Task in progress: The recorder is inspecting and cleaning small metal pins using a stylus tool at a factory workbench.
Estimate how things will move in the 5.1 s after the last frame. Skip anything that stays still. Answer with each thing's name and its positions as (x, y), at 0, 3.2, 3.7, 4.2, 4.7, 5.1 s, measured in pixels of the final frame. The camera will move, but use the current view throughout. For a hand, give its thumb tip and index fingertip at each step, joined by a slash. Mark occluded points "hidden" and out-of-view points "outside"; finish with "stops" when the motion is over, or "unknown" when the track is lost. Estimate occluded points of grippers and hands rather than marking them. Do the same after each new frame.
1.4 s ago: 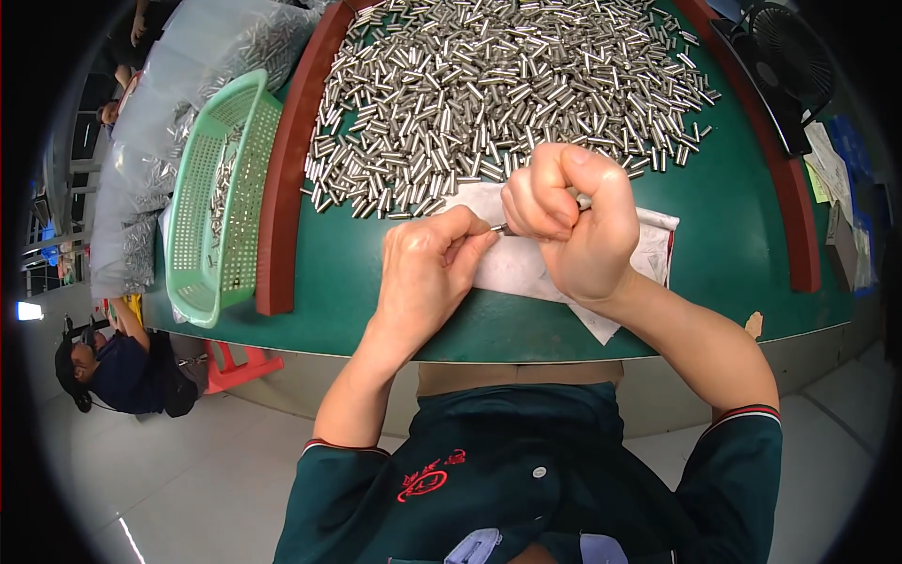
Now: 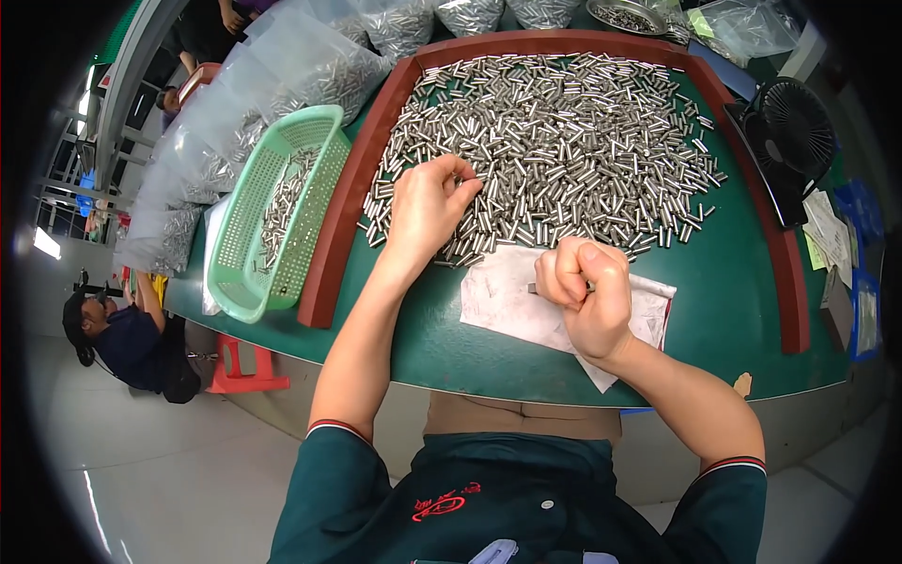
small metal pin: hidden (486, 167) (510, 278) stops
left hand: (471, 189)/(461, 182) (471, 163)/(493, 165) (510, 284)/(503, 274) (502, 294)/(494, 285) stops
right hand: (576, 251)/(580, 296) (580, 242)/(582, 288) (584, 234)/(583, 281) (589, 223)/(589, 274) (580, 225)/(582, 276) (553, 228)/(558, 273)

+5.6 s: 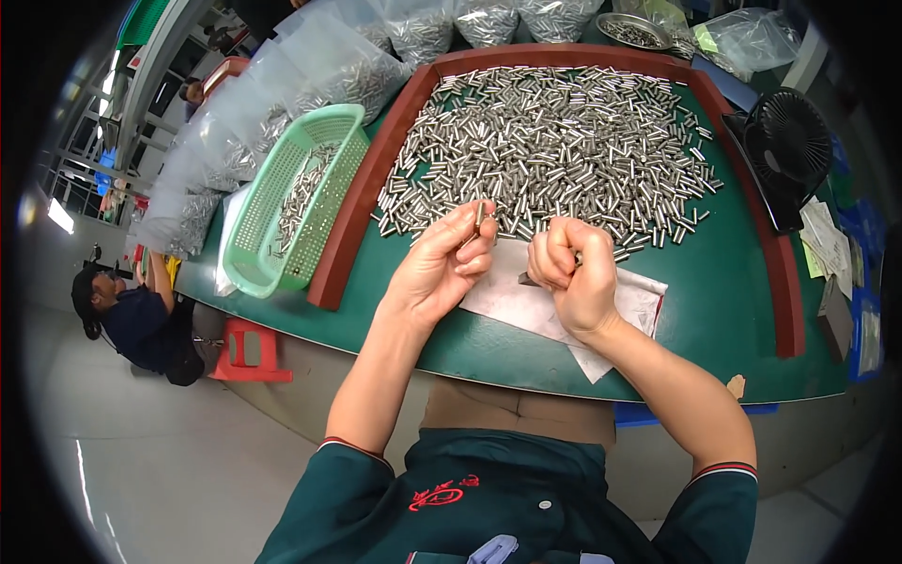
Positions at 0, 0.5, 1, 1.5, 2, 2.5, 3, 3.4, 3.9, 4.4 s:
small metal pin: hidden hidden hidden (512, 166) (507, 204) (512, 287) (512, 287) (513, 287) (491, 260) (494, 202)
left hand: (462, 211)/(483, 208) (516, 150)/(512, 165) (519, 150)/(517, 160) (501, 163)/(509, 152) (496, 194)/(506, 201) (503, 293)/(495, 287) (503, 293)/(494, 291) (504, 293)/(496, 291) (481, 267)/(481, 266) (480, 189)/(502, 198)
right hand: (565, 225)/(567, 270) (565, 234)/(570, 274) (565, 234)/(570, 275) (569, 229)/(571, 271) (575, 225)/(574, 269) (584, 219)/(583, 265) (575, 220)/(577, 268) (561, 228)/(564, 272) (563, 237)/(565, 281) (563, 238)/(567, 281)

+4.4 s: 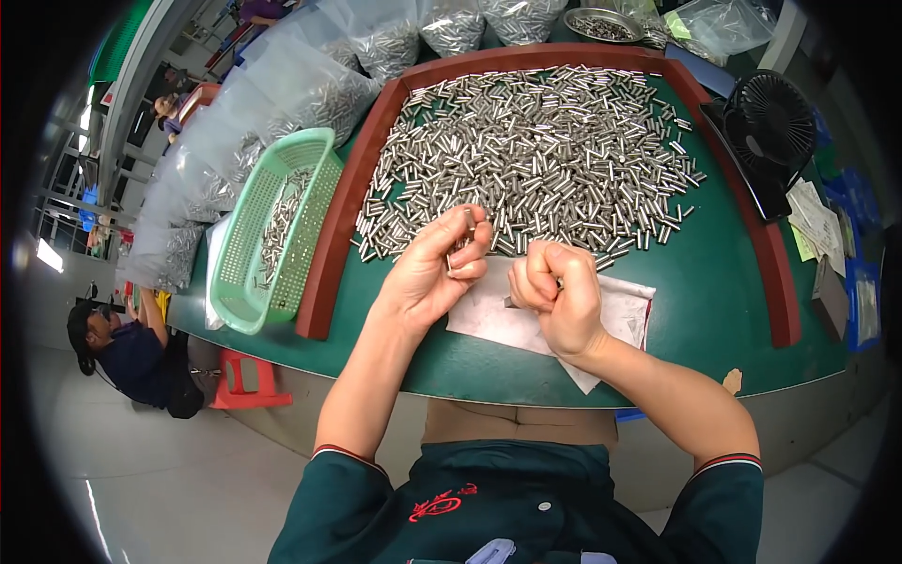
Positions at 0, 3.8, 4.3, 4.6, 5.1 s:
small metal pin: hidden (491, 306) (492, 302) (450, 286) (417, 273)
left hand: (456, 207)/(479, 213) (483, 311)/(473, 314) (485, 308)/(474, 311) (442, 293)/(443, 296) (397, 266)/(423, 266)
right hand: (544, 251)/(552, 295) (540, 237)/(549, 283) (521, 231)/(533, 277) (541, 244)/(550, 288) (542, 241)/(549, 282)

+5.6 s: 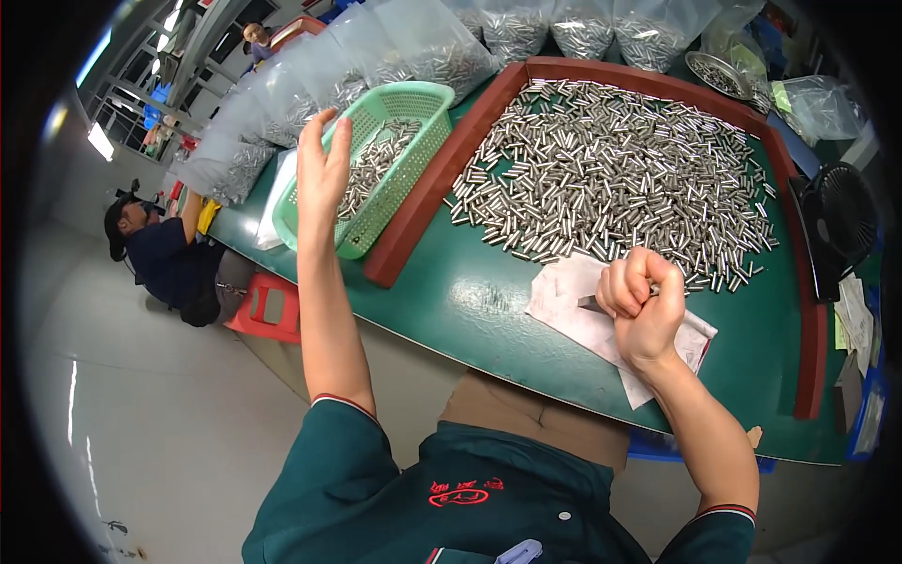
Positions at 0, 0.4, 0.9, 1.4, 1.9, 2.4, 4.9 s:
small metal pin: hidden hidden hidden hidden (584, 194) (589, 213) hidden
left hand: (349, 121)/(343, 113) (533, 225)/(530, 214) (547, 228)/(544, 220) (542, 237)/(534, 226) (576, 193)/(583, 189) (582, 210)/(583, 215) (559, 189)/(575, 210)

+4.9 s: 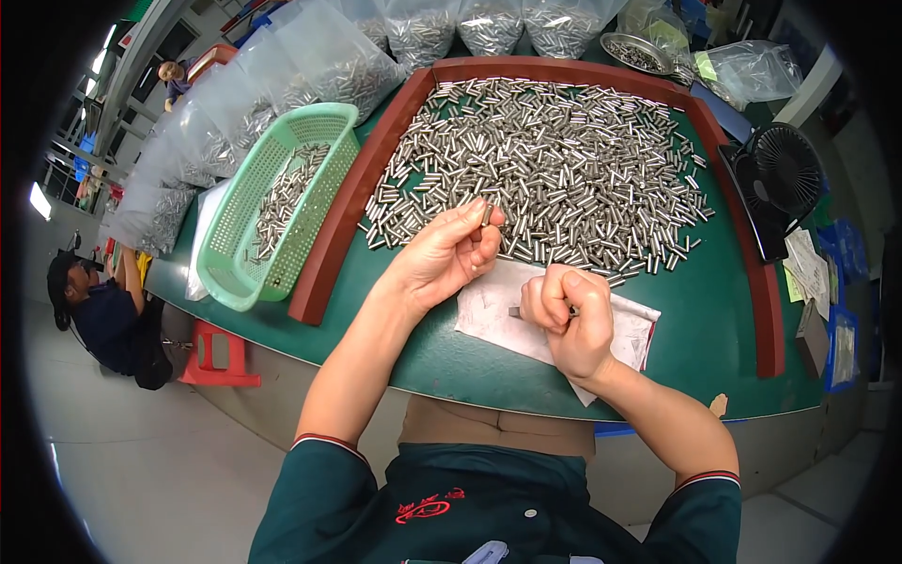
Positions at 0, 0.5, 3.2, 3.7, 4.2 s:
small metal pin: hidden hidden (492, 216) (479, 202) (481, 207)
left hand: (473, 199)/(493, 218) (481, 226)/(473, 224) (480, 211)/(484, 204) (463, 201)/(480, 197) (468, 200)/(487, 208)

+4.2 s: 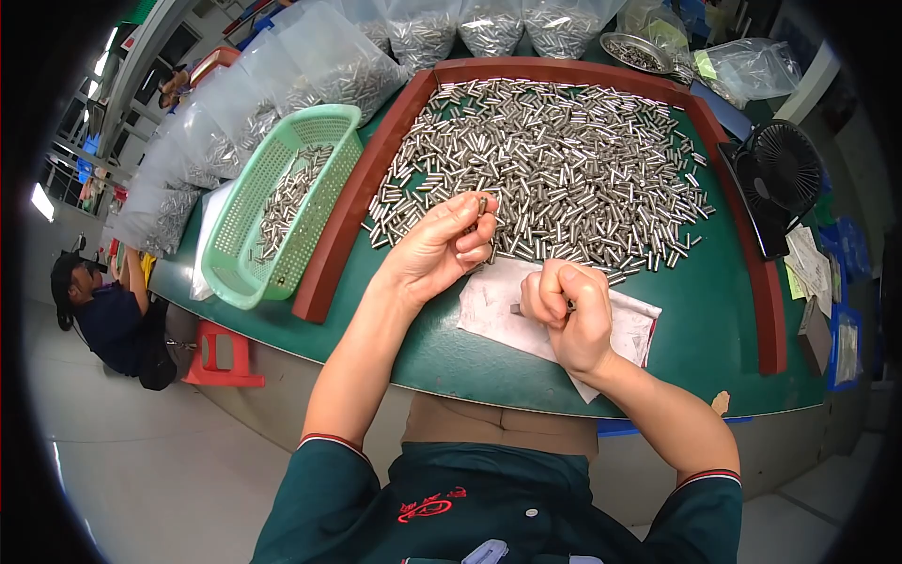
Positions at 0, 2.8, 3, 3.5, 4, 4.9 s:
metal stylus tool: (544, 307) hidden (545, 307) (557, 294) (551, 289) (548, 285)
small metal pin: hidden (478, 207) (496, 253) (500, 299) stops
left hand: (469, 199)/(489, 207) (470, 201)/(486, 206) (489, 237)/(498, 249) (494, 305)/(484, 297) (491, 305)/(484, 307) (494, 306)/(482, 309)

